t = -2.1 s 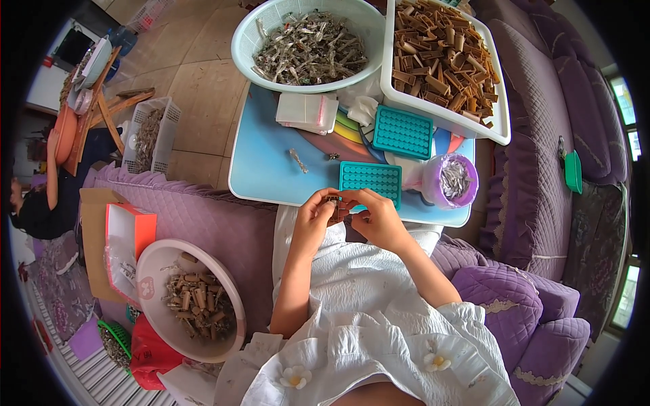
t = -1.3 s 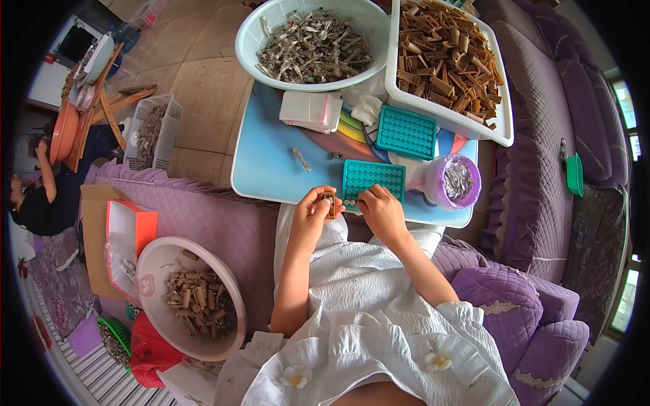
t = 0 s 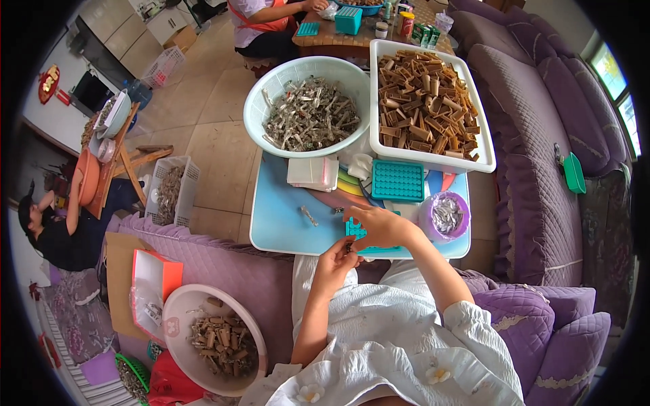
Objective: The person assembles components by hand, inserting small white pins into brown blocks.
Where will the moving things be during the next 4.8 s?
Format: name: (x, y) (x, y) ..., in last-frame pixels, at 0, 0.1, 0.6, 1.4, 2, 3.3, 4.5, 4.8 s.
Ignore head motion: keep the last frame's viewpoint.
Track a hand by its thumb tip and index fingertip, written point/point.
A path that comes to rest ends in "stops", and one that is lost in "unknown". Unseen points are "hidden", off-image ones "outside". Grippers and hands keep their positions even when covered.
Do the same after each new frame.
brown plastic half shell with metal insert: (347, 249) (338, 244) (333, 246) (322, 242) (319, 235) (331, 240) (340, 260) (349, 258)
brown plastic half shell cover: hidden hidden hidden hidden (391, 138) (343, 236) (344, 257) (353, 255)
left hand: (354, 252)/(358, 241) (343, 243)/(344, 234) (330, 240)/(333, 231) (324, 240)/(324, 229) (309, 234)/(310, 216) (339, 246)/(332, 224) (330, 270)/(351, 252) (342, 264)/(367, 256)
right hand: (356, 246)/(350, 219) (351, 240)/(347, 217) (411, 125)/(415, 120) (385, 117)/(387, 108) (388, 150)/(389, 132) (351, 251)/(352, 226) (339, 274)/(350, 261) (354, 271)/(363, 267)

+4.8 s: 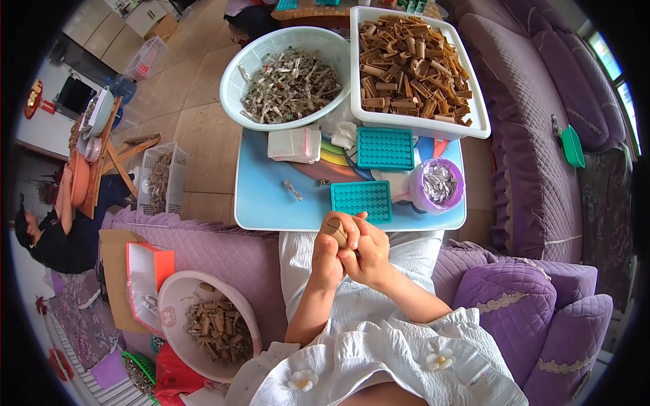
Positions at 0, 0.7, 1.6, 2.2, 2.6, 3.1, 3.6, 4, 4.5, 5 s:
brown plastic half shell with metal insert: (332, 233) (343, 218) (343, 208) (347, 225) (361, 242) (363, 241) (363, 241) (350, 237) (385, 233) (375, 270)
brown plastic half shell cover: (336, 230) (346, 217) (345, 208) (349, 225) (363, 242) (365, 242) (365, 241) (353, 237) (388, 231) (377, 268)
left hand: (321, 241)/(351, 230) (329, 215)/(351, 215) (328, 203)/(347, 197) (332, 212)/(352, 212) (341, 223)/(373, 231) (347, 222)/(376, 226) (345, 222)/(376, 223) (364, 240)/(360, 221) (382, 276)/(369, 240) (397, 270)/(392, 246)
right hand: (339, 248)/(349, 242) (362, 243)/(364, 240) (460, 179)/(459, 172) (439, 180)/(434, 171) (382, 235)/(371, 222) (383, 239)/(375, 227) (384, 237)/(368, 224) (397, 202)/(392, 208) (401, 228)/(367, 229) (366, 277)/(354, 274)

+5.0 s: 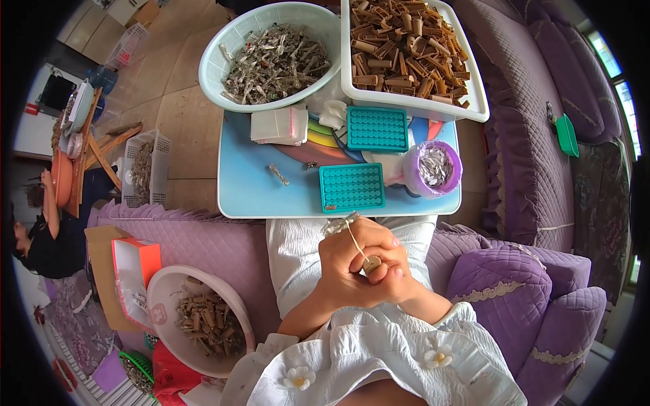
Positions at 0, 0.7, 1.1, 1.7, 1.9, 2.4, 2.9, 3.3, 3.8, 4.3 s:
brown plastic half shell with metal insert: (372, 266) (404, 219) (375, 237) (244, 257) (178, 326) hidden hidden hidden hidden hidden
brown plastic half shell cover: (374, 264) (406, 220) (378, 237) (246, 255) (180, 326) hidden hidden hidden hidden hidden
brown plastic half shell with metal insert: hidden hidden hidden hidden hidden hidden hidden (354, 138) (372, 180) (361, 194)
small silver wired component: (278, 175) (278, 175) (278, 175) (278, 175) (278, 175) (278, 175) (268, 168) (266, 155) (287, 207) hidden
left hand: (396, 265)/(390, 240) (407, 263)/(360, 229) (405, 255)/(352, 254) (234, 260)/(228, 268) (166, 318)/(174, 322) (177, 280)/(164, 277) (311, 169)/(309, 158) (320, 180)/(315, 167) (333, 208)/(328, 197) (346, 227)/(348, 222)
right hand: (363, 274)/(349, 271) (445, 207)/(401, 203) (402, 216)/(370, 217) (308, 259)/(294, 263) (365, 148)/(356, 143) (384, 51)/(383, 49) (396, 42)/(397, 30) (354, 143)/(350, 130) (364, 191)/(363, 178) (357, 198)/(353, 187)

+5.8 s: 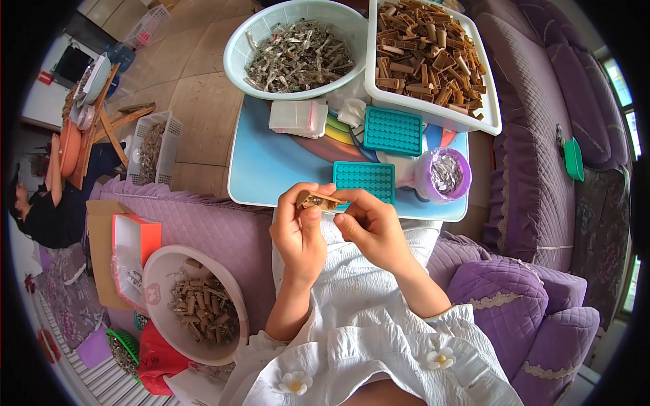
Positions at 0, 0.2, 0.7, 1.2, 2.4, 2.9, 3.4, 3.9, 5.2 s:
brown plastic half shell with metal insert: (318, 201) (312, 205) (318, 209) (313, 215) (299, 203) (301, 211) (323, 226) (315, 227) (324, 225)
left hand: (315, 203)/(314, 185) (304, 208)/(306, 189) (304, 208)/(309, 195) (297, 214)/(304, 200) (291, 198)/(293, 186) (297, 208)/(296, 192) (319, 218)/(319, 202) (313, 224)/(320, 212) (324, 221)/(330, 210)
right hand: (335, 218)/(334, 201) (344, 210)/(346, 198) (348, 212)/(350, 204) (340, 222)/(339, 207) (356, 195)/(357, 187) (342, 202)/(341, 192) (327, 219)/(318, 206) (343, 203)/(342, 192) (337, 230)/(328, 218)

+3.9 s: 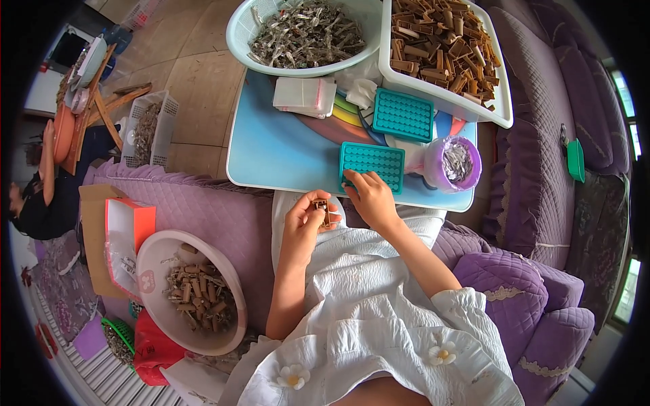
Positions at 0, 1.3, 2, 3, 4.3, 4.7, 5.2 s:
brown plastic half shell with metal insert: (321, 212) (330, 210) (311, 208) (328, 210) (347, 204) (360, 209) (349, 200)
teal plastic grid tray: (372, 167) (372, 167) (373, 141) (404, 115) stops
left hand: (319, 208)/(327, 196) (330, 206)/(336, 194) (308, 197)/(314, 190) (327, 201)/(333, 193) (352, 211)/(352, 188) (367, 212)/(367, 194) (349, 192)/(357, 181)
right hand: (350, 187)/(349, 176) (343, 216)/(335, 203) (386, 172)/(375, 121) (402, 157)/(400, 151) (359, 207)/(360, 199) (376, 206)/(379, 193) (471, 59)/(461, 44)

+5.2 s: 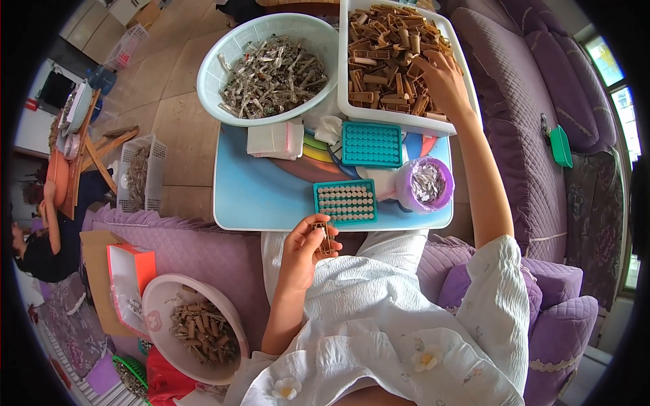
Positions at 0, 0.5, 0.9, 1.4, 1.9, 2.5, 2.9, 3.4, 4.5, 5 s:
brown plastic half shell with metal insert: (322, 238) (329, 231) (333, 216) (333, 224) (337, 228) (330, 242) (331, 240) (354, 234) (344, 229) (349, 238)
brown plastic half shell cover: hidden hidden (426, 91) (348, 223) (345, 227) (334, 241) (335, 239) (357, 233) (346, 228) (351, 238)
left hand: (321, 231)/(328, 219) (328, 227)/(332, 211) (323, 215)/(329, 194) (331, 231)/(325, 207) (344, 240)/(333, 216) (311, 241)/(340, 228) (303, 228)/(334, 227) (340, 234)/(365, 222) (330, 219)/(349, 213) (332, 227)/(355, 218)
right hand: (431, 74)/(419, 61) (423, 78)/(422, 69) (424, 103)/(426, 84) (351, 238)/(355, 217) (344, 239)/(352, 223) (324, 257)/(336, 238) (329, 254)/(345, 250) (359, 252)/(360, 242) (451, 179)/(451, 178) (399, 214)/(400, 208)

